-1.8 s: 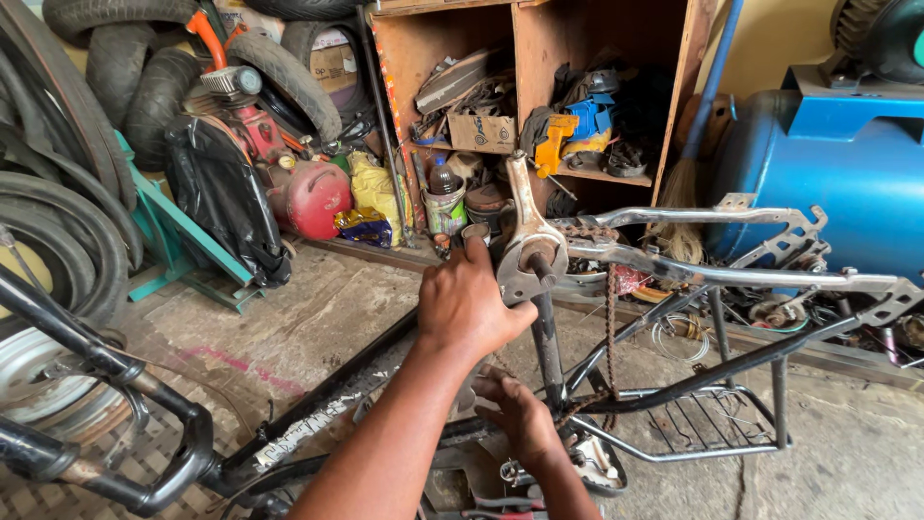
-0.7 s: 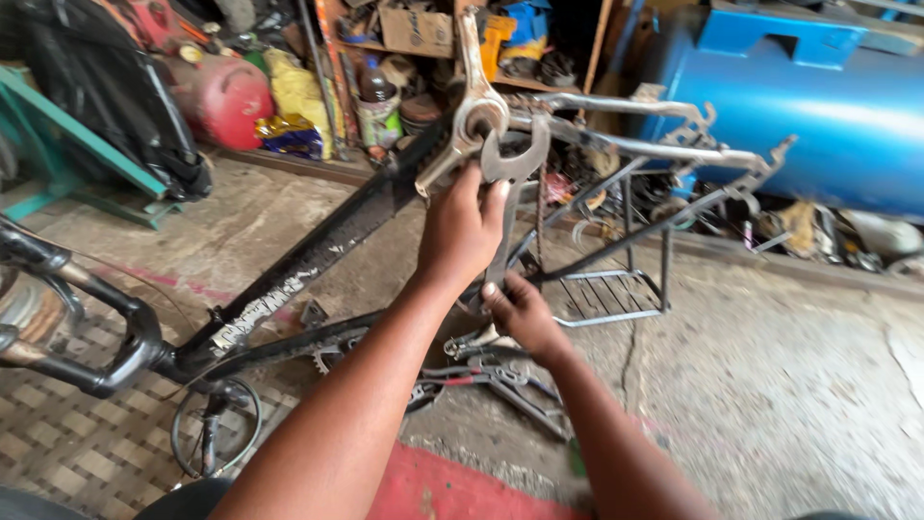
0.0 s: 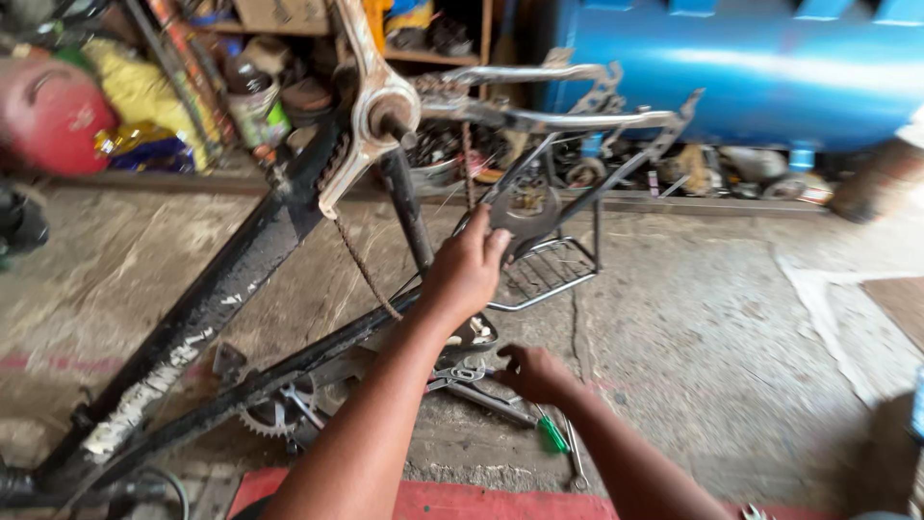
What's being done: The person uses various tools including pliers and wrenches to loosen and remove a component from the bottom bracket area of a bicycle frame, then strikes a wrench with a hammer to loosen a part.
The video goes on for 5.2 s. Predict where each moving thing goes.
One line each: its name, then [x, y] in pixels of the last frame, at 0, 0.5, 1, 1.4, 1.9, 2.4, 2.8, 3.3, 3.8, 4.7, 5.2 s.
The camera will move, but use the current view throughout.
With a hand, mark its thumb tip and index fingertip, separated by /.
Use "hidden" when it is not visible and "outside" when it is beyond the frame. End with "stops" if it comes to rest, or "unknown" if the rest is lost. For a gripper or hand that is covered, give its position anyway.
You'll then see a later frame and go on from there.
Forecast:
large double open-end wrench: [491, 267] [506, 265] [495, 262] [478, 260] [485, 279] [578, 293] [546, 327] [577, 346] [585, 334] stops
metal-handled claw hammer: [494, 406] [476, 398] [464, 393] [480, 385] [583, 356] [630, 352] [678, 343] [703, 377] [689, 345] [682, 333] [684, 324]
red-handled groove-joint pliers: [450, 376] [450, 376] [450, 376] [450, 376] [532, 373] [553, 382] [569, 368] stops
left hand: [504, 226]/[488, 200] [523, 219]/[518, 209] [505, 229]/[502, 225] [486, 237]/[475, 226] [500, 249]/[491, 240] [605, 243]/[597, 228] [603, 298]/[587, 279] [615, 338]/[617, 327] [639, 348]/[628, 322] stops
right hand: [494, 374]/[501, 354] [477, 403]/[480, 386] [478, 405]/[480, 396] [504, 389]/[503, 385] [598, 358]/[596, 354] [645, 377]/[637, 361] [661, 378]/[672, 372] [677, 364]/[682, 359] [666, 340]/[676, 324] [662, 340]/[668, 327] [666, 337]/[667, 328]

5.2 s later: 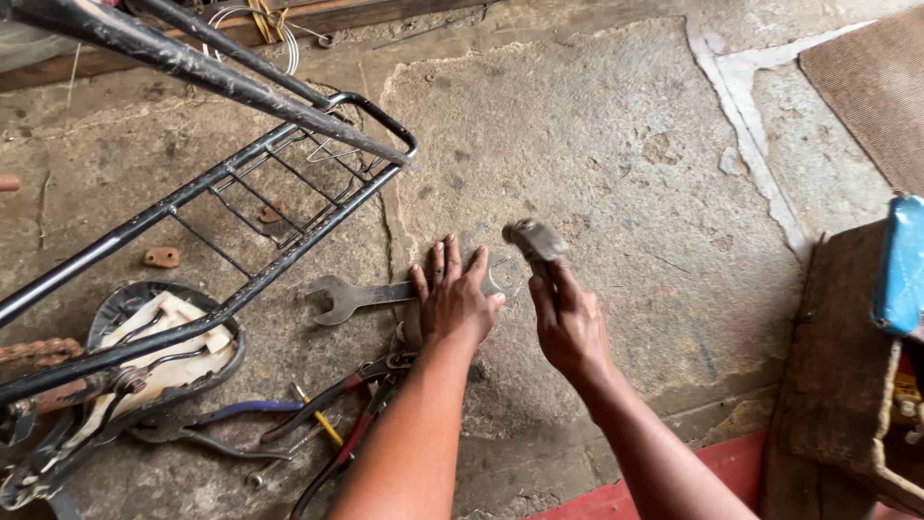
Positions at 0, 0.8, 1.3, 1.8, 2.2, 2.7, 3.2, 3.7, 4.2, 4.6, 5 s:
metal-handled claw hammer: [552, 282] [544, 288] [547, 277] [548, 288] [560, 282] [555, 305] [576, 262] [562, 272] [578, 276] [556, 290] [583, 318]
right hand: [539, 285]/[544, 259] [534, 278]/[541, 250] [533, 279]/[544, 251] [539, 276]/[548, 255] [542, 278]/[556, 251] [554, 297]/[553, 273] [568, 276]/[564, 257] [553, 281]/[551, 258] [567, 283]/[564, 265] [557, 284]/[558, 264] [572, 316]/[583, 304]

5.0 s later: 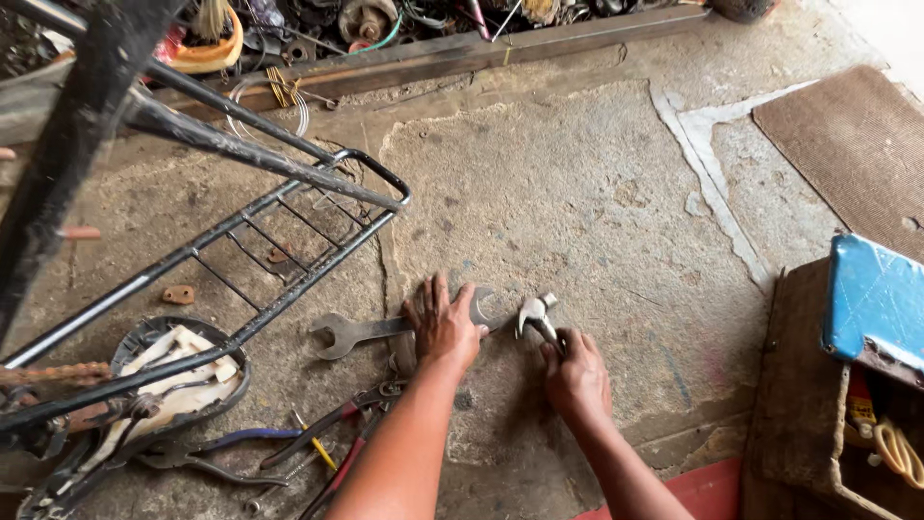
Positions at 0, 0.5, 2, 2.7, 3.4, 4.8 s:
large double open-end wrench: [404, 325] [399, 346] hidden hidden hidden hidden
black bicycle frame: [94, 116] [94, 116] [94, 116] outside outside hidden
right hand: [547, 344]/[558, 334] [529, 324]/[551, 293] unknown

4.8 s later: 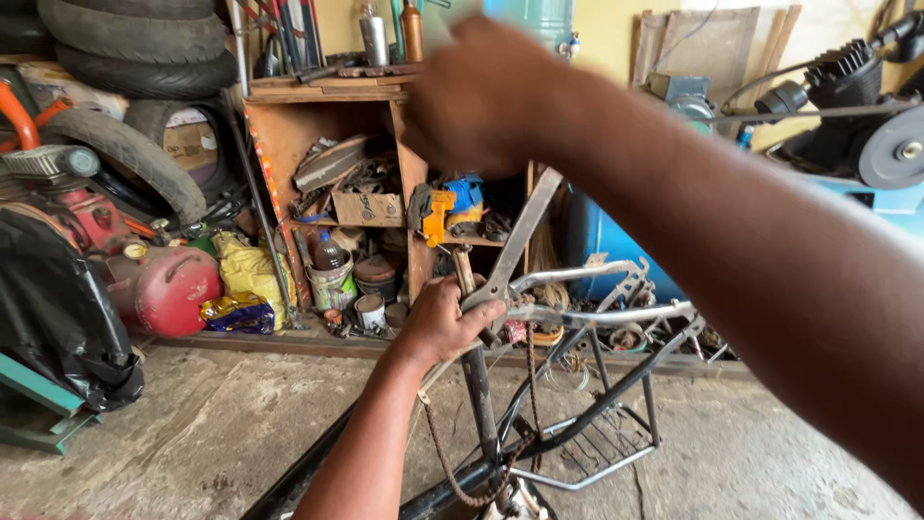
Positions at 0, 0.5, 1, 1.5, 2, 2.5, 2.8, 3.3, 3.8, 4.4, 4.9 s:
large double open-end wrench: [531, 214] [530, 219] [535, 290] [498, 235] [524, 238] [521, 241] [539, 230] [553, 201] [557, 224] [523, 225] [522, 223]
black bicycle frame: [481, 397] [467, 401] [461, 412] [475, 399] [484, 406] [518, 424] [518, 424] [518, 424] [518, 424] [518, 424] [483, 415]
left hand: [502, 306]/[491, 303] [494, 311]/[486, 302] [496, 315]/[485, 305] [488, 307]/[479, 312] [498, 308]/[485, 299] [486, 272]/[454, 258] [545, 276]/[534, 225] [542, 236]/[527, 221] [554, 241]/[540, 228] [484, 282]/[440, 255] [477, 313]/[466, 305]
right hand: [436, 137]/[475, 137] [425, 85]/[471, 90] [553, 284]/[548, 266] [518, 240]/[525, 216] [537, 253]/[543, 220] [541, 254]/[552, 217] [541, 247]/[541, 210] [495, 148]/[514, 142] [555, 190]/[580, 183] [531, 196]/[555, 163] [509, 192]/[540, 161]

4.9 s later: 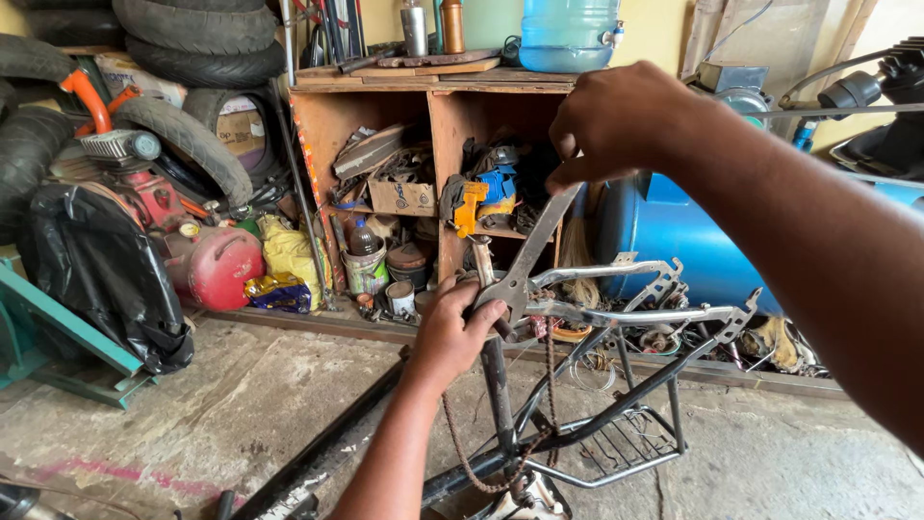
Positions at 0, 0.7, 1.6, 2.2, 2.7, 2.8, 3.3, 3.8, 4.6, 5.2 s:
large double open-end wrench: [549, 220] [566, 236] [558, 375] [468, 382] [456, 381] [452, 382] [450, 377] [430, 404] [559, 447] [639, 502]
black bicycle frame: [498, 397] [489, 389] [514, 412] [510, 394] [504, 398] [500, 399] [496, 393] [493, 409] [493, 409] [527, 404]
left hand: [501, 305]/[492, 297] [504, 307]/[495, 299] [503, 332]/[490, 285] [493, 331]/[473, 281] [497, 355]/[466, 266] [496, 355]/[461, 267] [475, 358]/[442, 298] [476, 369]/[434, 307] [516, 359]/[486, 305] [558, 355]/[527, 307]
right hand: [535, 189]/[567, 159] [547, 139]/[579, 143] [560, 410]/[571, 410] [457, 404]/[439, 422] [439, 397]/[415, 422] [444, 395]/[418, 416] [432, 404]/[411, 414] [409, 437]/[396, 434] [532, 471]/[532, 458] [610, 499]/[614, 506]

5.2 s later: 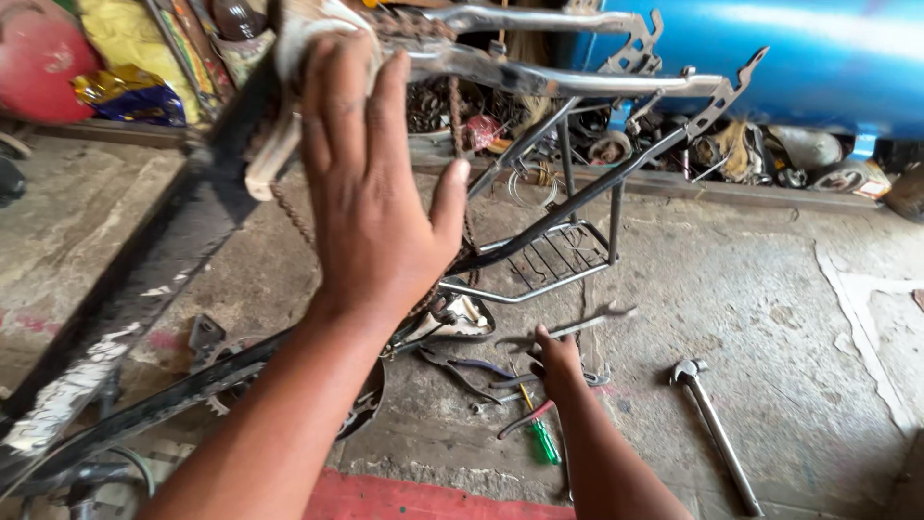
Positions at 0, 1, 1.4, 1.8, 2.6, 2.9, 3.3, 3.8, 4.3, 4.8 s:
large double open-end wrench: [570, 328] [553, 337] [553, 337] [553, 337] [553, 337] [553, 337] [553, 337] hidden hidden hidden
red-handled groove-joint pliers: [541, 407] [541, 407] [548, 346] [741, 464] hidden hidden hidden hidden hidden hidden
black bicycle frame: [433, 238] [388, 216] [389, 231] [390, 221] [437, 301] [484, 335] [509, 364] [574, 461] [621, 486] [639, 441]
left hand: [458, 157]/[389, 58] [359, 101]/[379, 41] [382, 102]/[337, 70] [312, 110]/[232, 77] [461, 254]/[348, 168] [648, 441]/[501, 256] outside/[578, 368] outside outside outside/[814, 409]
right hand: [540, 327]/[544, 332] [507, 348]/[534, 344] [539, 321]/[560, 322] [618, 272]/[636, 267] unknown

